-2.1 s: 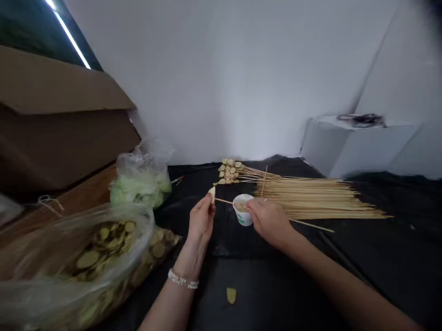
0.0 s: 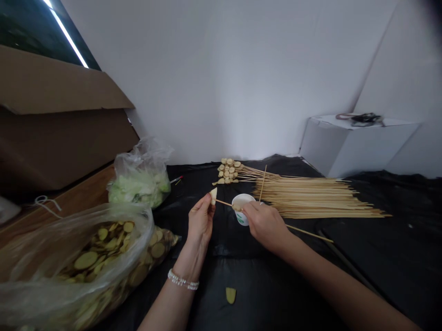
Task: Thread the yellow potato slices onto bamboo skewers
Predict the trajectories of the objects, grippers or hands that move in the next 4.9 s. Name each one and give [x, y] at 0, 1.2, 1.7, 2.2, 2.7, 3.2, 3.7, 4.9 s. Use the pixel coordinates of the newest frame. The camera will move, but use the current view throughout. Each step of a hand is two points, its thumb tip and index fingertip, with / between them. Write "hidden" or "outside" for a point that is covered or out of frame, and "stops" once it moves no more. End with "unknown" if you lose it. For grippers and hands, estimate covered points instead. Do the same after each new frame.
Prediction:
bamboo skewer: [274, 220] [270, 218] [269, 219] [269, 220] [269, 220] [266, 218] [264, 218] [267, 198]
round potato slice: [237, 208] [234, 206] [232, 204] [233, 205] [233, 205] [232, 205] [232, 204] [254, 184]
half-moon potato slice: [213, 195] [213, 193] [212, 193] [213, 193] [215, 193] [224, 195] [224, 194] [246, 183]
left hand: [211, 195]/[209, 195] [210, 195]/[210, 195] [209, 194]/[209, 195] [210, 194]/[211, 196] [213, 194]/[213, 197] [223, 198]/[223, 200] [222, 196]/[223, 199] [227, 200]/[226, 198]
right hand: [247, 212]/[244, 214] [245, 208]/[246, 212] [245, 210]/[246, 215] [246, 212]/[246, 217] [246, 212]/[246, 216] [246, 210]/[246, 214] [245, 209]/[245, 214] [255, 196]/[259, 199]

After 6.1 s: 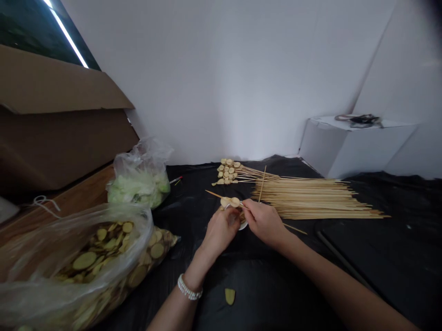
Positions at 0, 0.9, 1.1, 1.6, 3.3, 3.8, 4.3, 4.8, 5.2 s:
bamboo skewer: [256, 211] [257, 211] [258, 209] [255, 212] [249, 216] [254, 211] [263, 205] stops
round potato slice: [235, 201] [236, 201] [238, 199] [234, 204] [236, 215] [239, 210] [247, 197] [246, 200] [247, 195]
half-moon potato slice: [226, 202] [227, 200] [229, 199] [224, 204] [226, 219] [229, 213] [238, 197] [238, 200] [240, 194]
right hand: [245, 208]/[243, 211] [246, 208]/[243, 210] [247, 206]/[245, 207] [244, 209]/[241, 211] [246, 208]/[244, 212] [249, 205]/[246, 207] [251, 202]/[250, 206] [247, 205]/[251, 213] [249, 203]/[250, 203]

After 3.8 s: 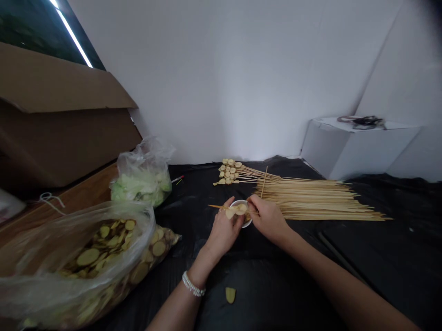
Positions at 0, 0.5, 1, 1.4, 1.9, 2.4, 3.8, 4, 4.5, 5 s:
bamboo skewer: [256, 211] [264, 205] [264, 207] [266, 206] [266, 206] [266, 203] [267, 212] [269, 215] stops
round potato slice: [241, 210] [248, 197] [248, 200] [249, 195] [250, 194] [251, 193] [243, 199] [241, 202] stops
half-moon potato slice: [231, 212] [240, 197] [240, 199] [242, 194] [244, 192] [245, 190] [235, 198] [232, 202] stops
small potato slice piece: hidden hidden hidden [222, 205] [223, 205] [217, 205] [221, 197] [215, 194] [209, 191] [212, 193]
left hand: [242, 216]/[242, 206] [245, 214]/[249, 212] [244, 210]/[248, 203] [241, 208]/[244, 207] [242, 209]/[245, 209] [241, 207]/[240, 197] [220, 197]/[217, 199] [214, 196]/[211, 195] [209, 195]/[207, 193] [211, 195]/[211, 193]

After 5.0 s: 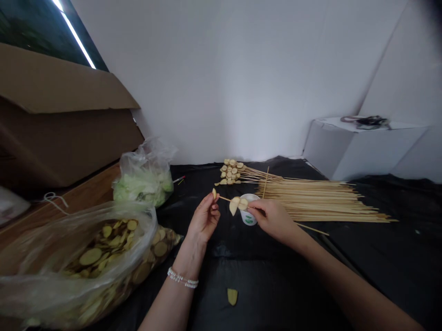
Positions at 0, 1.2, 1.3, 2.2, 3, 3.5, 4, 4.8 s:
left hand: [213, 196]/[213, 194] [217, 199]/[218, 191] [218, 199]/[219, 192] [220, 203]/[222, 196] [221, 199]/[222, 195] [221, 201]/[223, 197] stops
right hand: [249, 209]/[247, 215] [252, 209]/[249, 214] [252, 209]/[249, 215] [251, 210]/[252, 220] stops

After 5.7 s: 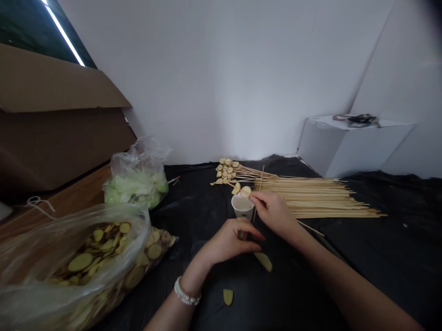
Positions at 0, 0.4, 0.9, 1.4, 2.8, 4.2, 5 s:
bamboo skewer: [274, 209] [274, 210] [273, 211] [269, 216] [273, 220] [273, 221] [269, 219]
round potato slice: [245, 191] [244, 192] [244, 193] [237, 203] [236, 207] stops
half-moon potato slice: [236, 188] [235, 189] [234, 191] [228, 202] [228, 206] [228, 206] hidden
small potato slice piece: [264, 261] [266, 261] [222, 198] [207, 193] [213, 193] [228, 196] [224, 198]
left hand: [263, 249]/[265, 240] [269, 268]/[269, 258] [224, 201]/[226, 201] [209, 195]/[210, 194] [213, 196]/[214, 193] [228, 200]/[223, 191] [229, 203]/[223, 193]
right hand: [253, 198]/[247, 200] [251, 199]/[246, 201] [250, 200]/[245, 202] [244, 209]/[241, 214] [245, 212]/[244, 217] [245, 211]/[243, 213] [244, 213]/[240, 214]

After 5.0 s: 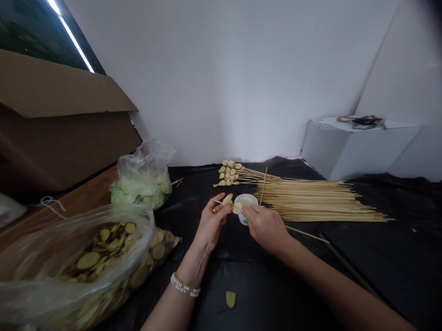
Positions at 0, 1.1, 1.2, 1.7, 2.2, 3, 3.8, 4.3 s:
small potato slice piece: [227, 200] [229, 198] [228, 198] [229, 197] [220, 195] [212, 194] stops
left hand: [232, 205]/[226, 195] [230, 203]/[229, 208] [229, 203]/[229, 207] [228, 201]/[227, 206] [216, 199]/[214, 205] [212, 197]/[211, 197] [212, 198]/[211, 192] [215, 198]/[212, 192]

